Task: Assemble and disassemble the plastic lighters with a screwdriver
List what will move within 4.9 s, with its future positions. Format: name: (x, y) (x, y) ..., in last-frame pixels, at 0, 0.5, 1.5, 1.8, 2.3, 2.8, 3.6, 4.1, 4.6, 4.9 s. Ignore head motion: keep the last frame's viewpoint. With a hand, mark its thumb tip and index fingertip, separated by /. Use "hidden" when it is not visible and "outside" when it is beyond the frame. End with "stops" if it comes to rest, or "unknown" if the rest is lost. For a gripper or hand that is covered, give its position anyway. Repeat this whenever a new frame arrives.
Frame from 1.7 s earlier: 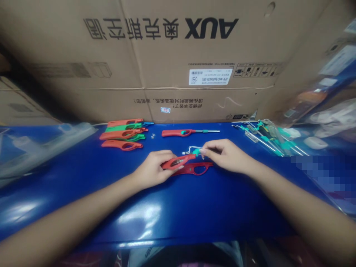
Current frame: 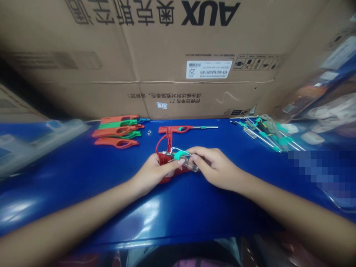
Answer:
red lighter shell half: (166, 143) (166, 143) (166, 145) (166, 145) (166, 145) (166, 145) (166, 144) (163, 145) (177, 157) (187, 163)
red lighter shell half: (175, 172) (176, 172) (178, 171) (178, 171) (178, 171) (178, 171) (178, 171) (178, 171) (179, 168) (189, 171)
lighter mechanism with wires and metal tube: (191, 159) (195, 157) (195, 157) (193, 156) (193, 157) (194, 157) (194, 157) (192, 153) (192, 181) (188, 219)
green lighter trigger: (180, 155) (179, 154) (177, 159) (175, 158) (176, 156) (176, 158) (184, 163) (188, 226) (188, 226) hidden
left hand: (185, 160)/(176, 168) (185, 160)/(177, 167) (185, 163)/(178, 168) (183, 160)/(181, 167) (183, 161)/(179, 168) (183, 162)/(181, 168) (185, 163)/(181, 166) (183, 159)/(180, 154) (182, 167)/(181, 156) (186, 173)/(191, 155)
right hand: (192, 158)/(185, 162) (191, 164)/(184, 158) (195, 158)/(186, 156) (191, 161)/(191, 155) (191, 161)/(191, 158) (191, 164)/(191, 160) (197, 159)/(196, 160) (194, 160)/(192, 159) (194, 193)/(200, 186) (182, 231)/(188, 213)

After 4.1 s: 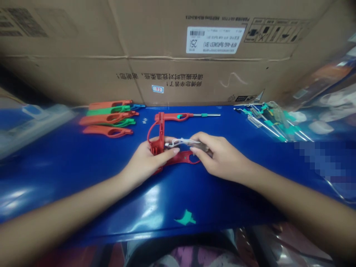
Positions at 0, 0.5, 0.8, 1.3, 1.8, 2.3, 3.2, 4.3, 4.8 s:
red lighter shell half: (159, 133) (174, 148) (186, 156) (183, 155) (184, 153) (186, 153) (185, 154) (139, 145) (101, 122)
red lighter shell half: (178, 158) (177, 159) (188, 161) (186, 158) (185, 156) (187, 156) (185, 157) (141, 149) (102, 126)
lighter mechanism with wires and metal tube: (192, 144) (192, 179) (186, 218) (240, 114) (246, 112) (253, 106) (265, 111) hidden hidden
green lighter trigger: (186, 218) (186, 218) hidden hidden hidden (240, 116) hidden hidden hidden
red lighter casing: (174, 117) (174, 117) (174, 117) (174, 117) (174, 117) (174, 117) (177, 117) (187, 134) (184, 138)
lighter mechanism with green trigger: (200, 116) (200, 116) (200, 116) (200, 116) (200, 116) (200, 116) (205, 121) (214, 131) (213, 137)
left hand: (181, 149)/(178, 144) (180, 158)/(179, 146) (184, 165)/(190, 145) (178, 160)/(181, 151) (174, 159)/(178, 150) (176, 158)/(179, 147) (179, 161)/(182, 151) (125, 149)/(137, 145) (100, 128)/(99, 124)
right hand: (193, 151)/(191, 150) (193, 188)/(200, 180) (180, 225)/(187, 206) (231, 113)/(233, 116) (234, 114)/(240, 115) (234, 117)/(241, 107) (205, 142)/(201, 139) (214, 136)/(215, 133) (192, 146)/(193, 134)

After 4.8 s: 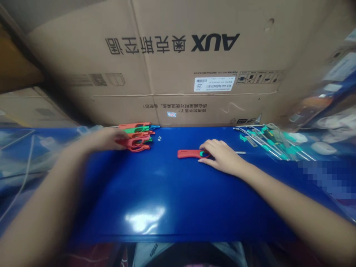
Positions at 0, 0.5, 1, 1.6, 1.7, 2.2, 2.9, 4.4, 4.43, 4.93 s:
red lighter casing: (193, 154) (196, 162) (192, 173) (190, 159) (189, 159) (187, 163) (186, 162) (189, 164) (189, 165) (190, 160)
lighter mechanism with green trigger: (217, 154) (221, 160) (216, 172) (202, 158) (202, 159) (209, 162) (209, 158) (200, 177) (200, 182) (198, 190)
left hand: (130, 143)/(128, 140) (147, 147)/(147, 141) (192, 179)/(192, 171) (186, 159)/(188, 156) (184, 157)/(187, 155) (187, 166)/(181, 159) (186, 164)/(181, 163) (190, 172)/(190, 161) (190, 172)/(191, 161) (191, 169)/(188, 152)
right hand: (199, 161)/(201, 151) (204, 170)/(206, 160) (199, 180)/(201, 172) (197, 158)/(201, 158) (198, 159)/(200, 162) (202, 164)/(204, 165) (206, 157)/(205, 163) (198, 182)/(201, 182) (197, 185)/(201, 185) (195, 203)/(197, 192)

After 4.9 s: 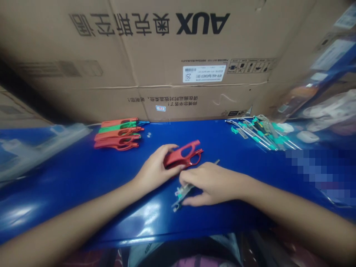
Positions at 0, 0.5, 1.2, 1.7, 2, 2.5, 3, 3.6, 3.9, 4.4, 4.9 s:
red lighter shell half: (116, 139) (116, 139) (116, 139) (116, 139) (116, 139) (118, 139) (118, 141) (167, 170) (179, 170) (180, 162) (177, 158)
red lighter shell half: (117, 141) (117, 141) (117, 141) (117, 141) (117, 141) (119, 141) (119, 142) (167, 174) (179, 174) (180, 165) (178, 161)
red lighter casing: (181, 156) (176, 154) (161, 149) (136, 133) (121, 123) (116, 123) stops
lighter mechanism with green trigger: (188, 188) (210, 134) (237, 126) hidden hidden hidden hidden hidden hidden hidden hidden
left hand: (182, 166)/(178, 148) (170, 160)/(174, 151) (150, 157)/(154, 151) unknown
right hand: (186, 201)/(188, 189) (206, 137)/(207, 136) (208, 136)/(205, 131) (201, 143)/(197, 141) (201, 143)/(197, 141) (199, 143)/(207, 148) (200, 144)/(207, 149) (197, 157)/(199, 154) (192, 176)/(192, 170) (198, 166)/(196, 160) (193, 169)/(195, 162)

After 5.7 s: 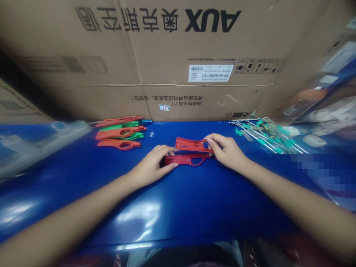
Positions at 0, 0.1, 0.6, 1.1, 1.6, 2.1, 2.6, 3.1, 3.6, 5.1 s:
red lighter shell half: (192, 145) (189, 151) (187, 193) (186, 177) (184, 166) (188, 165) (184, 161) (183, 158) (183, 161) (181, 164)
red lighter shell half: (186, 159) (186, 161) (181, 159) (183, 159) (182, 152) (185, 149) (180, 149) stops
lighter mechanism with wires and metal tube: hidden hidden hidden hidden hidden hidden hidden hidden (218, 138) (196, 156)
left hand: (177, 164)/(177, 155) (177, 164)/(178, 155) (179, 168)/(180, 157) (178, 175)/(182, 167) (175, 163)/(177, 160) (177, 163)/(179, 161) (173, 159)/(173, 157) (177, 161)/(177, 156) (173, 167)/(179, 161) (176, 170)/(181, 163)
right hand: (207, 141)/(204, 145) (204, 147)/(201, 149) (200, 178)/(197, 171) (200, 166)/(200, 167) (198, 157)/(194, 154) (207, 151)/(200, 144) (243, 134)/(243, 129) (250, 139)/(252, 138) (219, 142)/(221, 142) (199, 157)/(200, 159)

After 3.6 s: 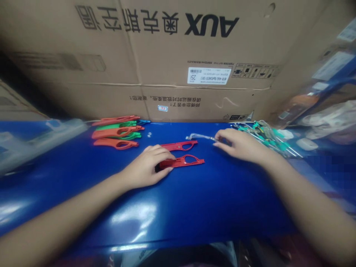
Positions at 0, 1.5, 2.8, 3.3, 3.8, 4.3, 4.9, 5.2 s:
red lighter shell half: (180, 162) (177, 165) (176, 166) (177, 165) (179, 166) stops
lighter mechanism with wires and metal tube: (216, 139) (193, 158) (190, 163) (190, 164) (194, 165) (195, 167) stops
left hand: (171, 168)/(176, 162) (174, 170)/(178, 164) (171, 161)/(175, 157) (173, 163)/(176, 160) (173, 164)/(179, 162) (171, 167)/(177, 168) stops
right hand: (216, 144)/(218, 144) (196, 158)/(197, 160) (199, 164)/(189, 164) (200, 165)/(191, 166) (201, 166)/(195, 165) (201, 166)/(200, 168) (199, 167)/(197, 169) (198, 168)/(199, 170)

